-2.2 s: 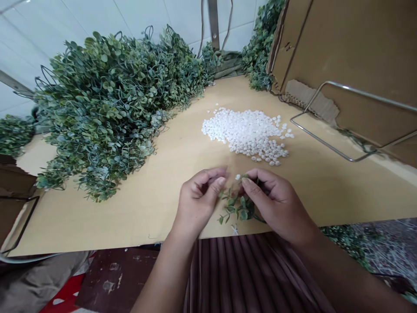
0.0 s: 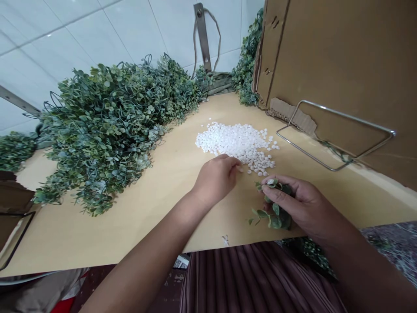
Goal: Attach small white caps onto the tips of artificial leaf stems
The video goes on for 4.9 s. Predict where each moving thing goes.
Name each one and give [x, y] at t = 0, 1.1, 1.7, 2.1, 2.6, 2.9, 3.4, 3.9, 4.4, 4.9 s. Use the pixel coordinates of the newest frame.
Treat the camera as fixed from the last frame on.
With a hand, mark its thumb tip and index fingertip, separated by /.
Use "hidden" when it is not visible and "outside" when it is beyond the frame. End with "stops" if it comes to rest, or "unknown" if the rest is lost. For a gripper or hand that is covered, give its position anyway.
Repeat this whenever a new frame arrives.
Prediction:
green artificial leaf sprig: [275, 207] [254, 213] [248, 212] [248, 213] [248, 213] [249, 211] [255, 206] [262, 206] [288, 191] [286, 188]
small white cap: hidden hidden hidden hidden hidden [235, 191] [243, 190] [250, 194] [284, 183] [281, 178]
left hand: [232, 170]/[240, 169] [236, 188]/[236, 185] [233, 192]/[231, 186] [237, 194]/[232, 189] [242, 197]/[236, 196] [233, 191]/[230, 184] [233, 209]/[236, 205] [240, 197]/[244, 200] [245, 171]/[250, 171] [245, 171]/[246, 173]
right hand: [259, 187]/[260, 194] [243, 194]/[242, 204] [241, 197]/[241, 205] [241, 198]/[242, 208] [243, 200]/[246, 211] [240, 196]/[243, 206] [239, 201]/[246, 200] [251, 209]/[251, 214] [270, 190]/[281, 206] [267, 186]/[272, 201]

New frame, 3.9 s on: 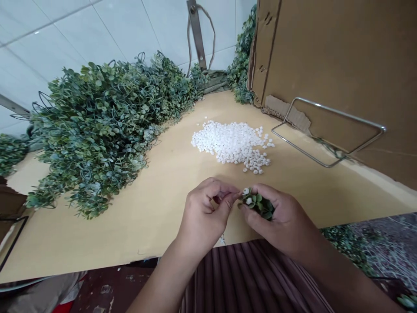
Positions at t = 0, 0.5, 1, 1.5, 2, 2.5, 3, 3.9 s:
green artificial leaf sprig: [258, 203] [283, 188] [281, 185] [265, 185] [254, 192] [251, 196] [252, 198] [253, 203]
small white cap: [246, 192] [279, 180] [276, 175] [259, 173] [251, 182] [248, 186] [247, 189] [247, 195]
small white cap: hidden hidden hidden hidden [226, 188] [225, 192] [226, 196] hidden
left hand: [236, 195]/[240, 198] [242, 169]/[246, 169] [241, 169]/[242, 171] [237, 171]/[243, 170] [234, 192]/[227, 183] [234, 196]/[227, 188] [235, 198]/[229, 193] [239, 206]/[230, 203]
right hand: [247, 207]/[248, 212] [266, 188]/[276, 203] [262, 184]/[268, 198] [248, 182]/[260, 198] [238, 192]/[248, 206] [236, 196]/[243, 208] [237, 199]/[246, 210] [240, 206]/[246, 217]

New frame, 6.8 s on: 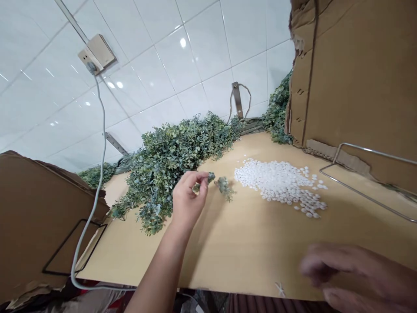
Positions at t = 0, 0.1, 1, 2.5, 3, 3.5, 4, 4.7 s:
green artificial leaf sprig: [220, 184] [228, 186] [225, 186] [283, 250] [286, 254] [289, 258] [306, 245] [294, 249]
left hand: [205, 181]/[210, 179] [218, 196]/[225, 193] [206, 201]/[211, 195] [253, 243]/[249, 238] unknown

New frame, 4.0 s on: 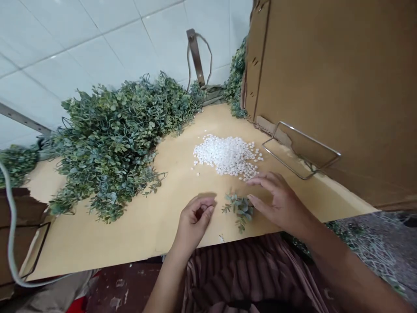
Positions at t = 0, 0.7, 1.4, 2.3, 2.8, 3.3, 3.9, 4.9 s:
green artificial leaf sprig: [239, 209] [233, 211] [227, 211] [219, 207] [220, 208] [224, 212] stops
small white cap: [198, 174] [198, 174] hidden [211, 188] [214, 190] [214, 190] [215, 190] [222, 182]
left hand: [215, 208]/[215, 203] [194, 180]/[198, 175] [209, 177]/[208, 178] [217, 190]/[214, 188] [220, 192]/[216, 190] [223, 194]/[218, 192] [218, 192]/[217, 189] [215, 218]/[217, 208]
right hand: [250, 195]/[246, 187] [228, 197]/[227, 202] [223, 192]/[223, 201] [220, 192]/[222, 200] [221, 193]/[223, 203] [222, 194]/[223, 202] [220, 193]/[221, 201] [219, 186]/[223, 190]

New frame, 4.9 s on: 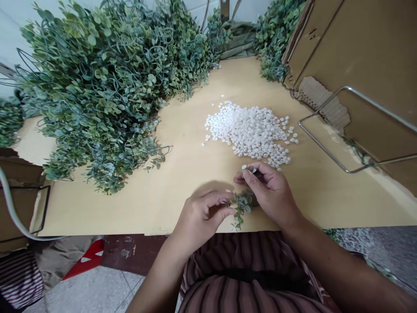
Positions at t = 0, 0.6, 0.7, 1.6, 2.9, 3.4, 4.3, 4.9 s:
green artificial leaf sprig: [242, 202] [236, 193] [237, 193] [245, 206] [251, 216] [257, 219] stops
small white cap: hidden hidden hidden hidden [213, 153] [231, 176] [233, 177] [235, 177]
left hand: [231, 208]/[234, 196] [228, 186]/[236, 181] [227, 186]/[235, 179] [222, 171]/[226, 162] [216, 154]/[211, 155] [235, 175]/[232, 171] [238, 176]/[232, 174] [238, 178]/[234, 174]
right hand: [241, 172]/[242, 176] [233, 193]/[227, 182] [233, 190]/[226, 185] [252, 176]/[250, 173] [230, 180]/[230, 188] [236, 182]/[233, 187] [237, 181]/[238, 191] [234, 181]/[235, 188]

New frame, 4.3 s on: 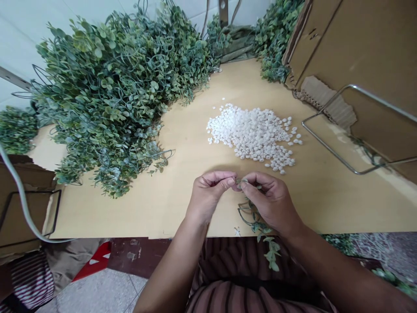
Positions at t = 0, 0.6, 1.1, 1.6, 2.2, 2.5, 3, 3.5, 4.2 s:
green artificial leaf sprig: [261, 224] [262, 226] [244, 202] [240, 208] [246, 205] [250, 206] [249, 206] [245, 209] [244, 208]
small white cap: [236, 180] [238, 180] [244, 173] hidden hidden hidden hidden hidden hidden
left hand: [240, 180]/[235, 177] [241, 181]/[237, 177] [239, 204]/[243, 203] [246, 197]/[242, 202] [208, 148]/[211, 144] [209, 144]/[212, 145] [240, 172]/[237, 165] [241, 183]/[235, 177] [241, 185]/[236, 179]
right hand: [240, 184]/[241, 194] [237, 184]/[238, 192] [244, 183]/[247, 184] [238, 197]/[239, 192] [244, 185]/[240, 194] [245, 183]/[244, 196] [242, 184]/[241, 198] [242, 188]/[246, 204] [244, 188]/[248, 205]

